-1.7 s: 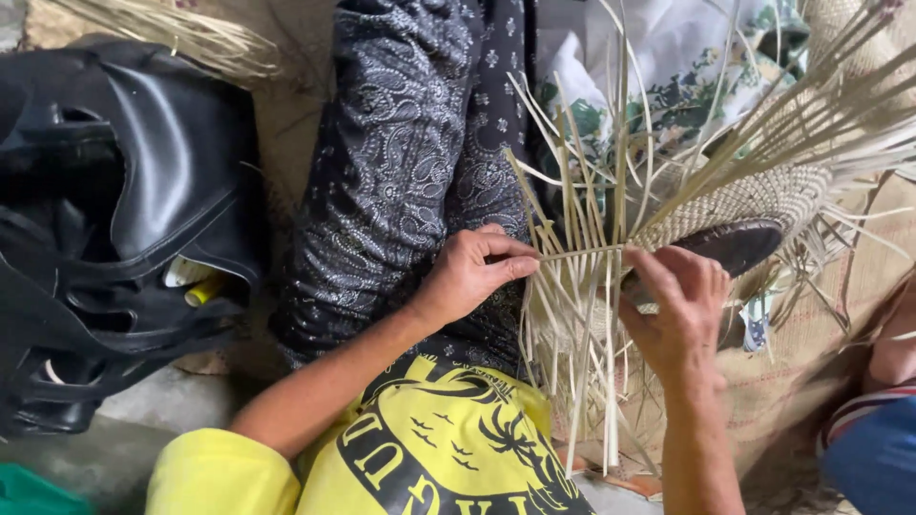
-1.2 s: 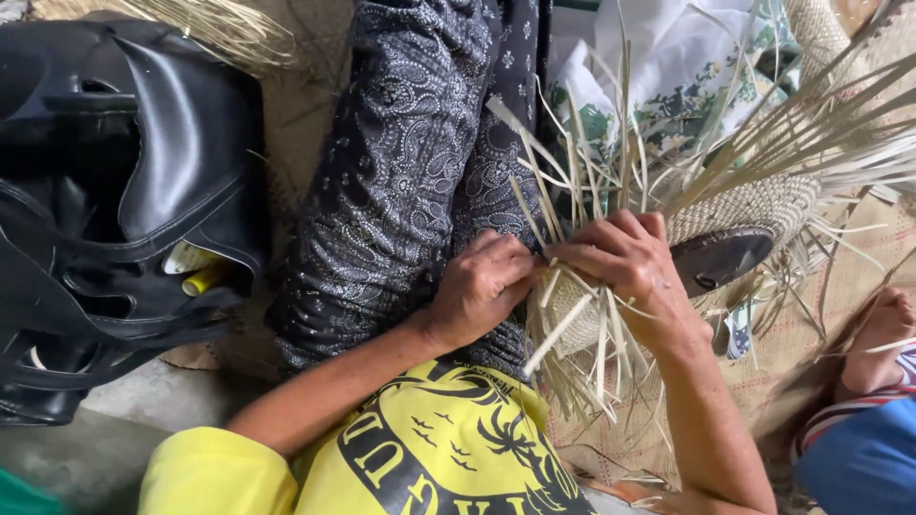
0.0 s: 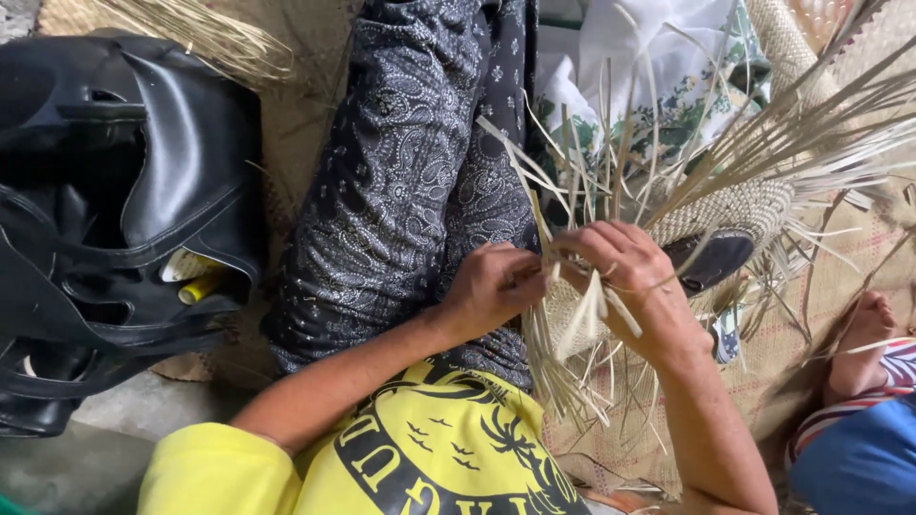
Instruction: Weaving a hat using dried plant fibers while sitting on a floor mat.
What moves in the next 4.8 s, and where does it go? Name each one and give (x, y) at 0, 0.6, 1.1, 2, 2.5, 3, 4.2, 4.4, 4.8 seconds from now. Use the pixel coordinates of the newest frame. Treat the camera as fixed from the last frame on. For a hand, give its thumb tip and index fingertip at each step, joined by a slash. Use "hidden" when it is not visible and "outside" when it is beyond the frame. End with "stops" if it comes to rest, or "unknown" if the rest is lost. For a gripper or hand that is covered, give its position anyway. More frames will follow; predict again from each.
partly woven straw hat on a dark round form: (666, 250) (668, 250) (673, 248) (682, 250) (682, 250) (685, 249) (691, 253) (693, 252) (686, 248)
left hand: (549, 280)/(538, 285) (559, 282)/(551, 280) (561, 269)/(564, 269) (577, 278)/(569, 268) (577, 279)/(583, 266) (579, 264)/(585, 261) (608, 275)/(602, 266) (604, 263)/(601, 262) (608, 271)/(596, 261)
right hand: (558, 261)/(554, 249) (569, 280)/(554, 264) (580, 280)/(576, 274) (590, 264)/(578, 253) (601, 271)/(597, 265) (609, 285)/(593, 278) (624, 276)/(618, 261) (633, 277)/(623, 278) (618, 265)/(619, 261)

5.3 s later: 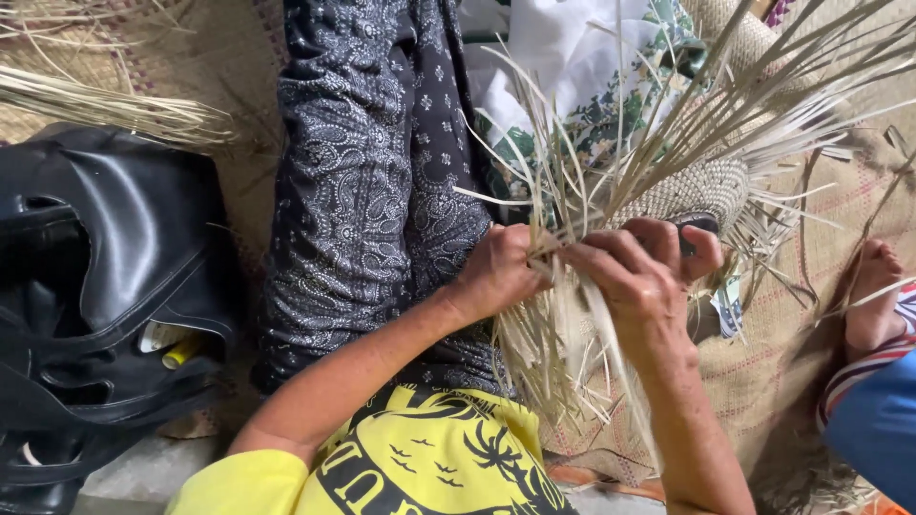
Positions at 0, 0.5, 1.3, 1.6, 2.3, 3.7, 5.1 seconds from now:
partly woven straw hat on a dark round form: (633, 235) (634, 236) (645, 236) (645, 237) (647, 243) (626, 233) (609, 239)
left hand: (561, 267)/(551, 264) (566, 261)/(555, 265) (562, 249)/(563, 247) (569, 239)/(558, 247) (570, 259)/(576, 238) (448, 269)/(473, 252) (494, 254)/(488, 259)
right hand: (576, 256)/(571, 253) (593, 260)/(587, 256) (579, 232)/(577, 231) (582, 289)/(580, 299) (581, 260)/(580, 254) (551, 242)/(544, 223) (625, 236)/(629, 232)

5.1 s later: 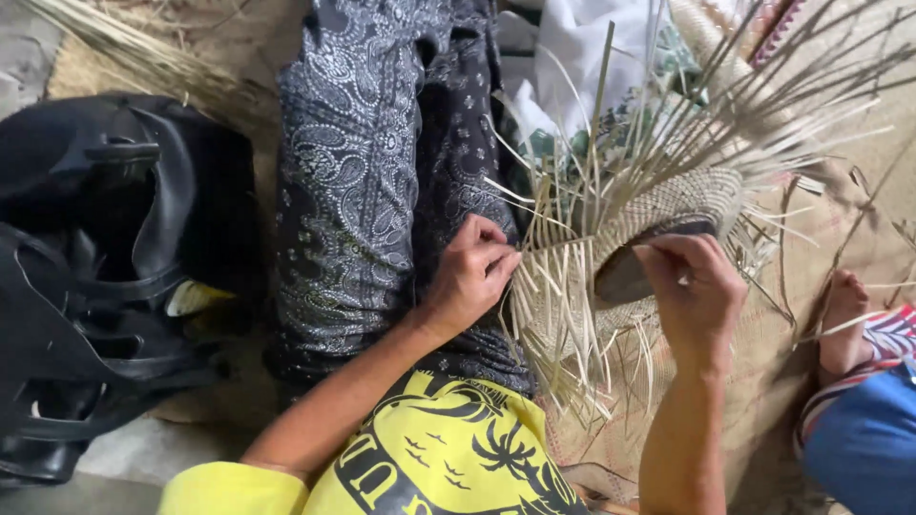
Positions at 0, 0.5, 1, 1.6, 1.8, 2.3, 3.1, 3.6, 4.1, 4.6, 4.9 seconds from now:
partly woven straw hat on a dark round form: (630, 249) (615, 241) (604, 242) (604, 242) (609, 241) (616, 238) (626, 239) (617, 235) (623, 238) stops
left hand: (518, 257)/(511, 262) (511, 273)/(516, 277) (501, 272)/(513, 272) (507, 276)/(518, 276) (517, 283)/(517, 278) (518, 271)/(517, 274) (525, 266)/(527, 270) (529, 270)/(523, 276) (542, 277)/(533, 275) (544, 277)/(543, 267) (552, 268)/(546, 268)
right hand: (644, 248)/(649, 243) (536, 279)/(528, 272) (526, 288)/(519, 285) (529, 296)/(514, 288) (526, 266)/(514, 262) (534, 280)/(529, 273) (543, 278)/(537, 275) (545, 264)/(539, 257) (551, 276)/(547, 249) (559, 254)/(549, 247) (557, 268)/(556, 250)

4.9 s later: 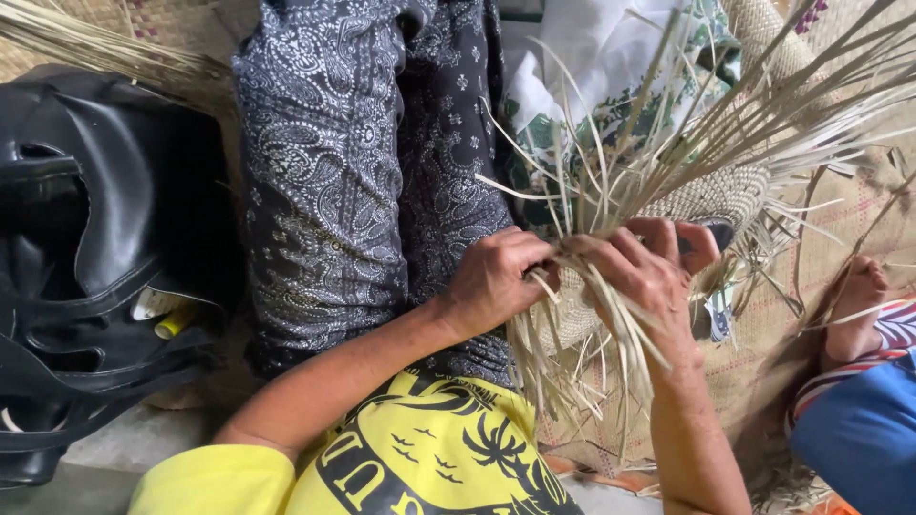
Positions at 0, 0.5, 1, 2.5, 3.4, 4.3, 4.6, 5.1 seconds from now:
partly woven straw hat on a dark round form: (646, 240) (651, 243) (651, 243) (653, 244) (658, 245) (678, 251) (674, 242) (658, 243)
left hand: (561, 270)/(555, 270) (562, 275)/(564, 264) (559, 279)/(570, 260) (577, 254)/(580, 251) (593, 265)/(587, 251) (591, 246)/(584, 238) (588, 248)/(592, 236) (582, 234)/(573, 237)
right hand: (567, 272)/(566, 252) (583, 260)/(570, 254) (590, 269)/(581, 255) (606, 264)/(589, 259) (610, 237)/(606, 235) (693, 178)/(686, 180) (623, 246)/(627, 236) (596, 246)/(597, 241)

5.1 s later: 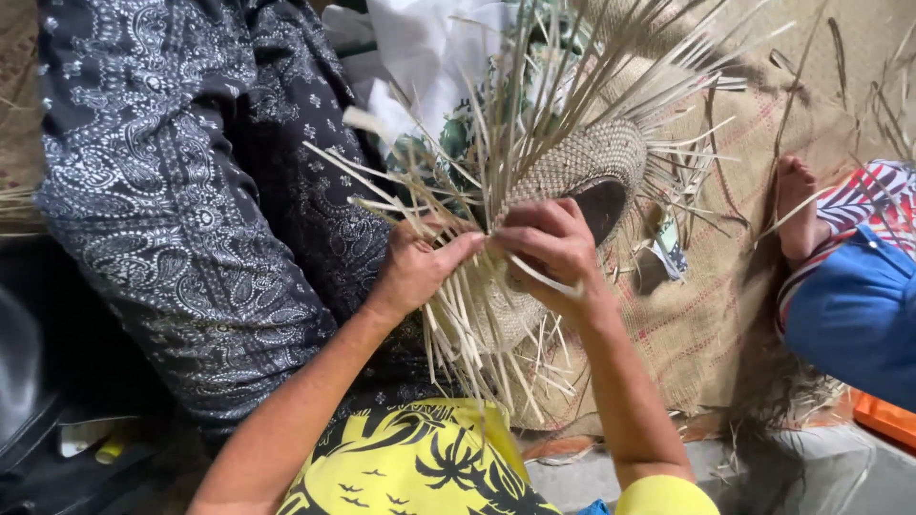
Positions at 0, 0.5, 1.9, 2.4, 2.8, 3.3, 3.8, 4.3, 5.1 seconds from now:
partly woven straw hat on a dark round form: (548, 222) (548, 226) (542, 229) (562, 225) (554, 236) (550, 231) (536, 228) (524, 240) (503, 262)
left hand: (476, 239)/(469, 244) (479, 221)/(468, 221) (437, 291)/(449, 320) (481, 282)/(477, 275) (469, 296)/(460, 294) (464, 305)/(458, 308) (457, 308)/(450, 314) (460, 308)/(448, 289) (460, 305)/(452, 293)
right hand: (489, 247)/(486, 243) (479, 318)/(431, 335) (575, 384)/(555, 366) (614, 229)/(589, 278) (588, 246)/(571, 278) (587, 237)/(581, 264) (571, 235)/(573, 258) (494, 317)/(489, 318) (476, 297)/(463, 301)

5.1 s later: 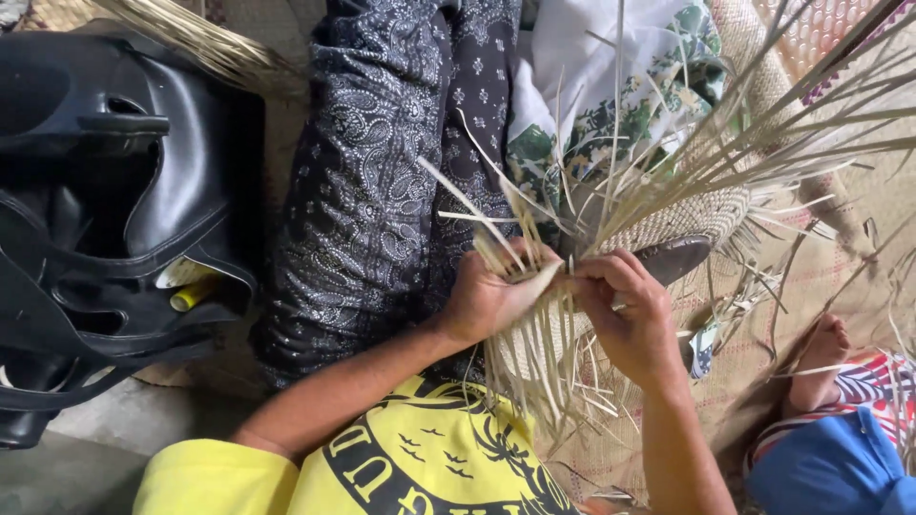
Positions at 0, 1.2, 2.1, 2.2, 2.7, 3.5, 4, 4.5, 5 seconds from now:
partly woven straw hat on a dark round form: (627, 260) (617, 254) (600, 254) (602, 255) (613, 252) stops
left hand: (563, 282)/(559, 269) (489, 301)/(483, 297) (487, 300)/(490, 301) (483, 299)/(490, 302) (495, 283)/(489, 278) (500, 302)/(506, 293) (508, 293)/(508, 291) (503, 292)/(503, 295) (508, 293)/(502, 296)
right hand: (579, 282)/(569, 280) (569, 265)/(571, 259) (508, 303)/(495, 297) (505, 303)/(493, 293) (505, 299)/(499, 292) (511, 290)/(499, 285) (518, 297)/(510, 293) (516, 294)/(508, 286) (516, 281)/(506, 277)

